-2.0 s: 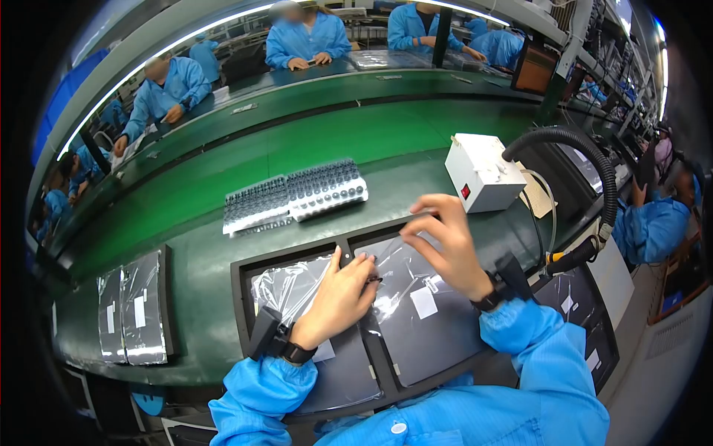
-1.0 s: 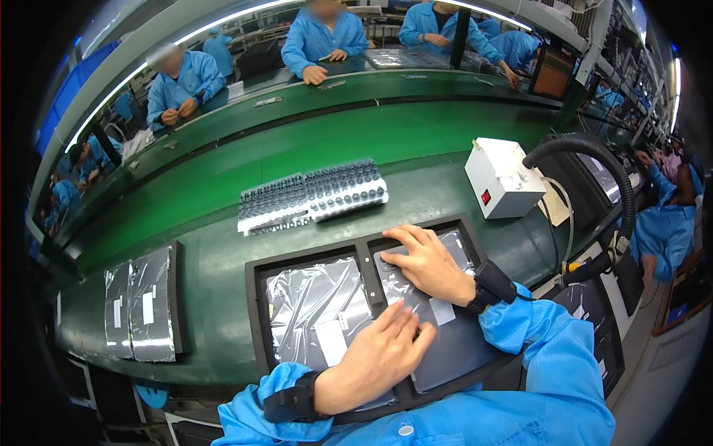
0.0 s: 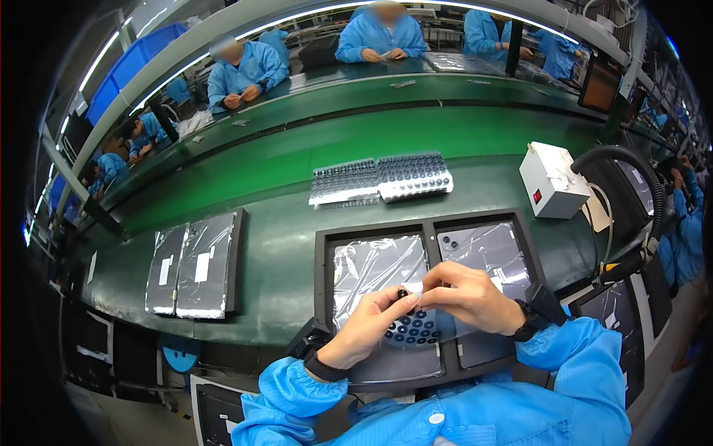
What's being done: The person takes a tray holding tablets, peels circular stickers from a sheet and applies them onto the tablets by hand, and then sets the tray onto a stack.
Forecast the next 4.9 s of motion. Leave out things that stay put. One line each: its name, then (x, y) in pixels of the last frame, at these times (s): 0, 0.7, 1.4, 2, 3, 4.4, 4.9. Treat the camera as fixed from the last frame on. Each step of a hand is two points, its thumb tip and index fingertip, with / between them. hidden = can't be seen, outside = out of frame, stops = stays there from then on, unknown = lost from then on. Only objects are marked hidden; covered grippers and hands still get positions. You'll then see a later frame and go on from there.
clear sheet of black circular stickers: (414, 323) (354, 315) (351, 324) (353, 325) (364, 319) (359, 319) (358, 318)
left hand: (412, 302)/(420, 305) (354, 290)/(351, 284) (349, 299)/(348, 294) (349, 299)/(350, 294) (354, 290)/(348, 272) (344, 293)/(341, 287) (344, 292)/(340, 289)
right hand: (433, 309)/(424, 301) (407, 256)/(410, 248) (350, 256)/(353, 252) (366, 266)/(354, 258) (367, 308)/(362, 298) (343, 252)/(345, 246) (352, 255)/(346, 250)

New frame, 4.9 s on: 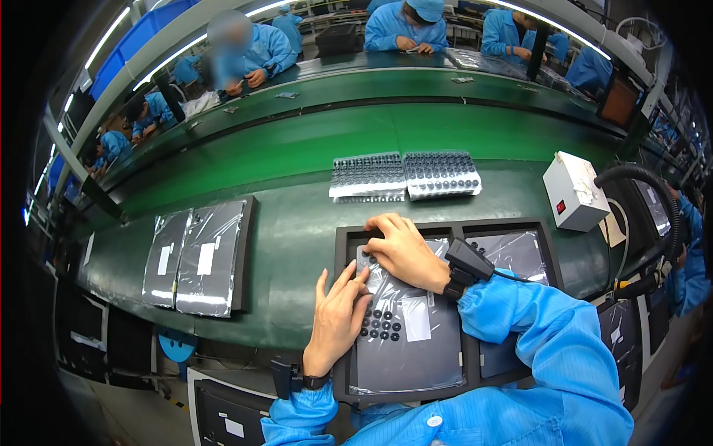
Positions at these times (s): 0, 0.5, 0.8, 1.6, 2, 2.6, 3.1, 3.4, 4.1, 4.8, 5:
black foam tray holding two tablets: (462, 312) (462, 312) (462, 312) (462, 312) (462, 312) (462, 312) (462, 312) (462, 312) (463, 308) (456, 340) (453, 341)
clear sheet of black circular stickers: (381, 324) (381, 325) (381, 325) (387, 327) (401, 338) (401, 336) (397, 338) (397, 333) (360, 359) (386, 417) (384, 413)
left hand: (367, 297)/(364, 293) (368, 297)/(365, 291) (368, 298)/(365, 291) (367, 303)/(366, 297) (390, 312)/(386, 303) (390, 308)/(387, 303) (389, 310)/(388, 299) (386, 307)/(382, 295) (326, 335)/(333, 328) (368, 406)/(367, 403) (368, 402)/(365, 402)
right hand: (376, 256)/(370, 251) (381, 258)/(367, 249) (382, 266)/(367, 250) (414, 249)/(400, 241) (519, 244)/(509, 228) (491, 252)/(489, 247) (432, 267)/(421, 243) (382, 281)/(370, 253) (563, 322)/(568, 301) (553, 339)/(553, 315) (551, 341)/(555, 316)

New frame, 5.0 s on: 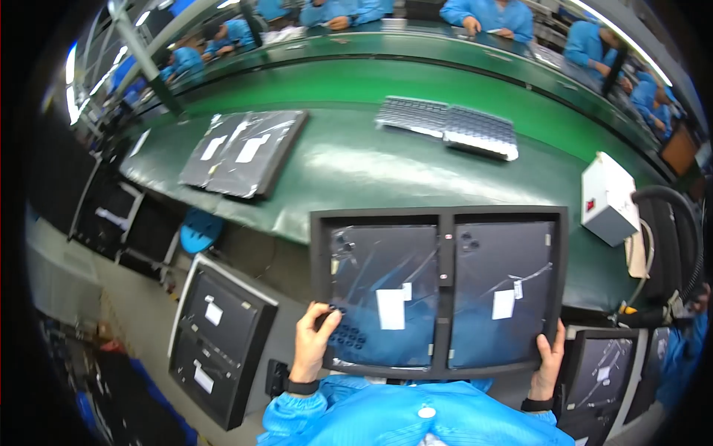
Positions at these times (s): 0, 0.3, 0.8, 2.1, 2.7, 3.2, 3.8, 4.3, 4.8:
black foam tray holding two tablets: (444, 292) (437, 293) (435, 295) (427, 285) (432, 287) (430, 284) (216, 349) (207, 344) (203, 349)
clear sheet of black circular stickers: (350, 334) (338, 330) (333, 335) (331, 323) (332, 324) (336, 322) (212, 411) (210, 405) (186, 387)
left hand: (339, 315)/(337, 315) (329, 311)/(327, 311) (322, 312)/(321, 311) (320, 300)/(321, 295) (321, 300)/(322, 296) (323, 298)/(323, 294) (192, 402)/(195, 403) (194, 400)/(195, 400) (171, 392)/(171, 392)
right hand: (540, 337)/(553, 315) (532, 339)/(545, 319) (539, 336)/(545, 320) (343, 236)/(335, 221) (383, 224)/(362, 215) (551, 314)/(552, 303) (267, 316)/(258, 284) (245, 303)/(238, 286) (258, 315)/(261, 295)

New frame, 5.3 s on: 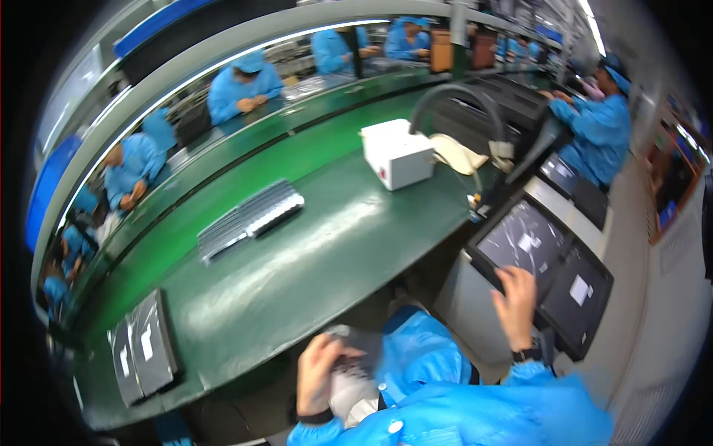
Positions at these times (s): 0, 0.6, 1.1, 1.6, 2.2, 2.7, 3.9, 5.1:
black foam tray holding two tablets: (550, 265) (536, 286) (535, 282) (534, 278) (521, 288) (341, 301) (315, 301) (315, 301)
clear sheet of black circular stickers: (354, 351) (482, 301) (493, 318) (503, 335) (430, 372) (299, 408) (323, 335) (331, 285)
left hand: (335, 346)/(338, 348) (473, 277)/(476, 279) unknown
right hand: (490, 296)/(496, 276) (526, 335)/(525, 324) unknown

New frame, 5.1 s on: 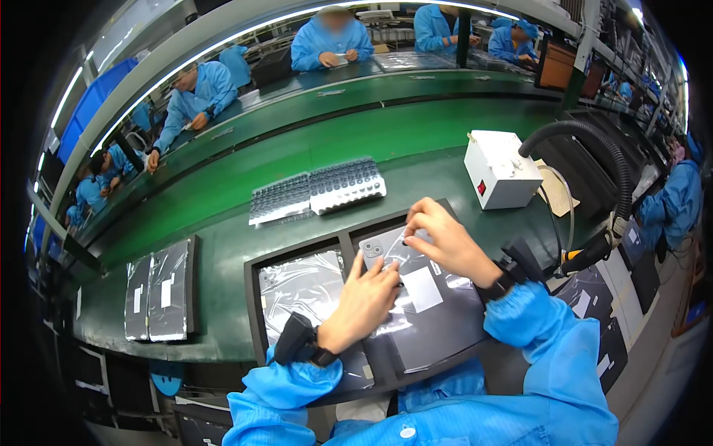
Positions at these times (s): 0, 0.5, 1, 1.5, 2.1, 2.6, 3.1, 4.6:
clear sheet of black circular stickers: (397, 301) (398, 302) (379, 319) (356, 338) (360, 338) (369, 313) (377, 293) (348, 357)
left hand: (396, 290)/(396, 279) (397, 299)/(394, 291) (398, 311)/(398, 301) (363, 309)/(362, 308) (369, 313)/(372, 309) (381, 291)/(380, 286) (370, 257)/(368, 247) (348, 333)/(347, 326)
right hand: (409, 240)/(415, 235) (378, 246)/(381, 242) (389, 255)/(381, 247) (376, 280)/(360, 261) (384, 314)/(371, 306) (402, 293)/(396, 286) (413, 267)/(416, 260) (385, 252)/(370, 245)

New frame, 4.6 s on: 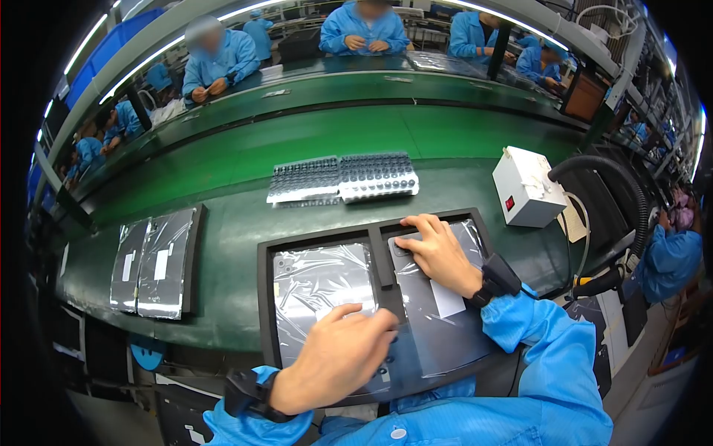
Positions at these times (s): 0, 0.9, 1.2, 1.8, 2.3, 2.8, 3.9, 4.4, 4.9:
clear sheet of black circular stickers: (387, 362) (325, 358) (316, 366) (299, 288) (320, 323) (313, 331) (299, 335) (308, 348) (294, 330)
left hand: (388, 337)/(389, 329) (321, 330)/(332, 327) (323, 335)/(333, 335) (297, 263)/(295, 260) (311, 311)/(308, 304) (306, 320)/(303, 314) (293, 308)/(291, 303) (303, 323)/(308, 324) (296, 313)/(292, 305)
right hand: (415, 252)/(402, 243) (337, 326)/(323, 316) (343, 346)/(326, 342) (373, 310)/(371, 303) (315, 254)/(319, 251) (288, 267)/(290, 264) (306, 312)/(285, 278) (317, 325)/(307, 321) (316, 299)/(313, 294)

